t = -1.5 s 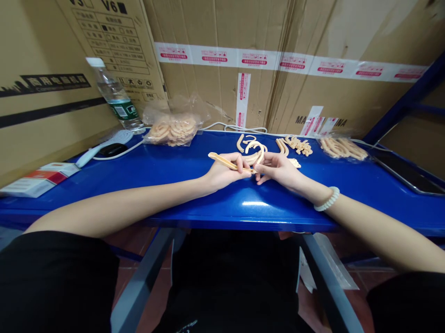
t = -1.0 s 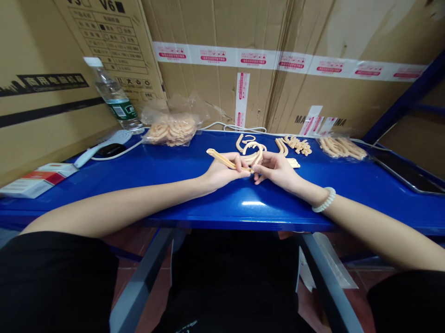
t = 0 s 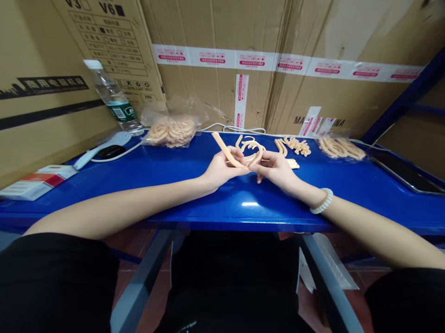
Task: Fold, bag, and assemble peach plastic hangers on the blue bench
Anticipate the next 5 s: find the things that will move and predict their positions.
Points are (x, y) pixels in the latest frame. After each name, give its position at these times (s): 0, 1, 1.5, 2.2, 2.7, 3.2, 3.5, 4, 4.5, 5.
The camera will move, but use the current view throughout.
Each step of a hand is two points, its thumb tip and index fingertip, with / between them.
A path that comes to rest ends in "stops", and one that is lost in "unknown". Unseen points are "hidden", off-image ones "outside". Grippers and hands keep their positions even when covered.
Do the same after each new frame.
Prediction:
peach plastic hanger: (236, 163) (239, 160) (237, 159) (239, 160) (245, 166) (248, 167) stops
peach plastic hanger arm: (280, 146) (279, 145) (270, 136) (268, 130) (263, 142) stops
right hand: (245, 168)/(252, 166) (279, 155)/(275, 156) (276, 133)/(274, 133) (261, 155)/(261, 148) (257, 166)/(255, 160) stops

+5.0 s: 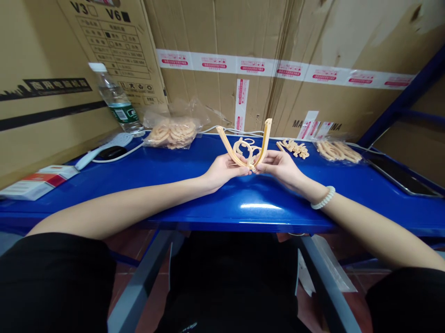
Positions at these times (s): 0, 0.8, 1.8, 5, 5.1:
peach plastic hanger: (250, 166) (250, 167) (257, 155) (258, 161) (258, 161)
peach plastic hanger arm: (266, 143) (267, 142) (277, 162) hidden hidden
left hand: (254, 172)/(244, 162) (254, 173)/(245, 164) (227, 148)/(225, 144) (233, 163)/(232, 158) (233, 163)/(232, 156)
right hand: (254, 167)/(256, 162) (254, 168)/(258, 164) (286, 165)/(291, 162) unknown

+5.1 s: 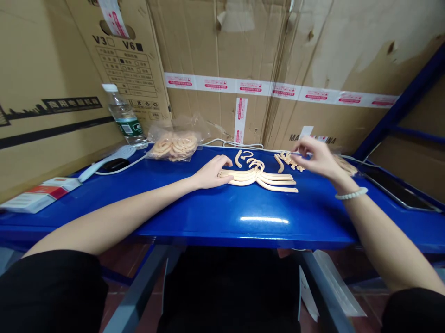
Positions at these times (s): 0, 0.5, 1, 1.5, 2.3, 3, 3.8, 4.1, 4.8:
peach plastic hanger: (237, 159) (237, 159) (237, 159) (237, 159) (237, 159) (238, 161) (244, 152) (242, 173) (229, 174)
peach plastic hanger hook: (247, 154) (247, 154) (247, 154) (247, 154) (247, 154) (248, 153) (261, 149) (272, 161) (264, 174)
left hand: (232, 175)/(231, 168) (233, 181)/(231, 176) (232, 179)/(228, 178) (229, 173)/(229, 169) (220, 161)/(223, 160) (232, 161)/(239, 164) (243, 160)/(243, 165) (247, 182)/(246, 166) (245, 183)/(233, 183)
right hand: (293, 154)/(295, 152) (279, 190)/(276, 177) (277, 186)/(273, 175) (281, 185)/(275, 173) (289, 168)/(287, 167) (251, 153)/(244, 154) (264, 144)/(265, 148) (270, 161)/(268, 160) (256, 179)/(259, 175)

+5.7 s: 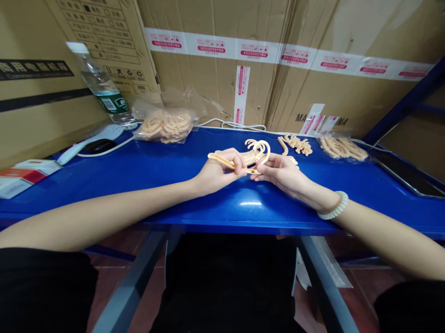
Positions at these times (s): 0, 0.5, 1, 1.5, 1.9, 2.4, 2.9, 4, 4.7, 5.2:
peach plastic hanger: (231, 165) (231, 165) (235, 159) (233, 158) (234, 159) (232, 157) (233, 157) (248, 170) (249, 171) (249, 153)
peach plastic hanger hook: (263, 161) (266, 158) (262, 157) (241, 143) (242, 143) (240, 141) (240, 144) (244, 149) (248, 145) (245, 126)
peach plastic hanger arm: (284, 145) (284, 145) (284, 145) (284, 144) (284, 144) (285, 129) (277, 120) (274, 148) (272, 147) (284, 143)
left hand: (249, 171)/(236, 175) (253, 175)/(237, 176) (252, 176)/(244, 158) (251, 175)/(244, 163) (251, 173)/(243, 163) (252, 172)/(243, 162) (252, 173)/(244, 162) (251, 177)/(246, 165) (252, 178)/(249, 162) (245, 152)/(237, 148)
right hand: (252, 169)/(257, 165) (250, 171)/(259, 166) (248, 173)/(252, 168) (289, 148)/(282, 147) (288, 152)/(282, 152) (291, 123)/(293, 122) (272, 145)/(278, 139) (254, 174)/(253, 166) (252, 175)/(253, 167) (266, 156)/(269, 151)

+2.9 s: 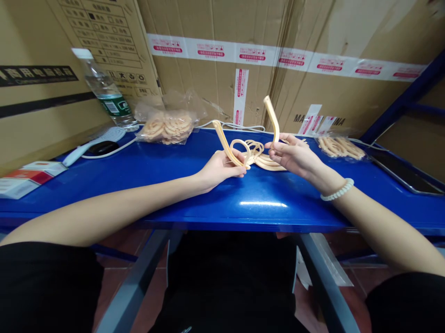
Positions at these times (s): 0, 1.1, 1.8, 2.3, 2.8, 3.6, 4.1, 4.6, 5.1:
peach plastic hanger: (233, 157) (248, 169) (249, 170) (248, 153) (253, 153) (255, 155) (255, 147) (254, 141) (253, 140)
peach plastic hanger hook: (240, 144) (244, 149) (248, 145) (244, 127) (255, 135) hidden hidden hidden hidden
peach plastic hanger arm: (275, 121) (273, 147) (271, 147) (282, 143) (273, 158) hidden hidden hidden hidden
stack of peach plastic hangers: (257, 160) (257, 160) (257, 160) (257, 160) (257, 160) (255, 162) (256, 151) (254, 145) (253, 144)
left hand: (251, 172)/(244, 162) (250, 176)/(246, 165) (251, 177)/(248, 162) (244, 152)/(237, 148) (221, 152)/(218, 143) (224, 164)/(221, 165) (225, 156)/(227, 158) (225, 155)/(227, 152) (225, 154)/(228, 149)
right hand: (270, 145)/(277, 139) (253, 173)/(252, 166) (251, 174)/(252, 166) (264, 156)/(268, 151) (284, 161)/(286, 159) (287, 173)/(289, 172) (285, 161)/(287, 161) (283, 154)/(283, 156) (281, 151)/(281, 155)

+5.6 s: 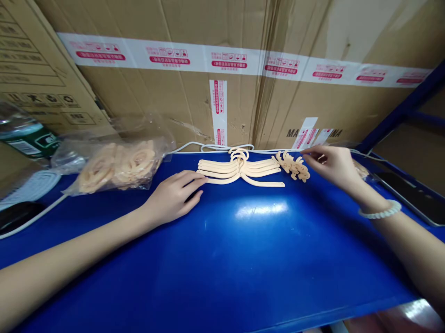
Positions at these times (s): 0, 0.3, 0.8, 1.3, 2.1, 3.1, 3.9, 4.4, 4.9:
peach plastic hanger: (241, 176) (241, 176) (237, 178) (235, 175) (231, 178) (230, 183) (233, 172) (233, 172) (234, 195)
peach plastic hanger clip piece: hidden hidden (287, 161) (297, 147) (299, 165) (286, 172) (297, 164) (303, 158) (298, 191)
left hand: (200, 191)/(209, 182) (201, 192)/(215, 182) (202, 189)/(212, 182) (203, 186)/(205, 188) (201, 186)/(205, 183) (200, 185)/(204, 184) (203, 190)/(209, 186) (200, 190)/(206, 186) (200, 200)/(205, 202)
right hand: (303, 157)/(299, 156) (295, 168)/(289, 165) (290, 169)/(285, 172) (304, 148)/(302, 148) (279, 173)/(283, 173) (275, 180)/(277, 184) (278, 173)/(284, 176) (298, 157)/(298, 158) (299, 189)/(300, 190)

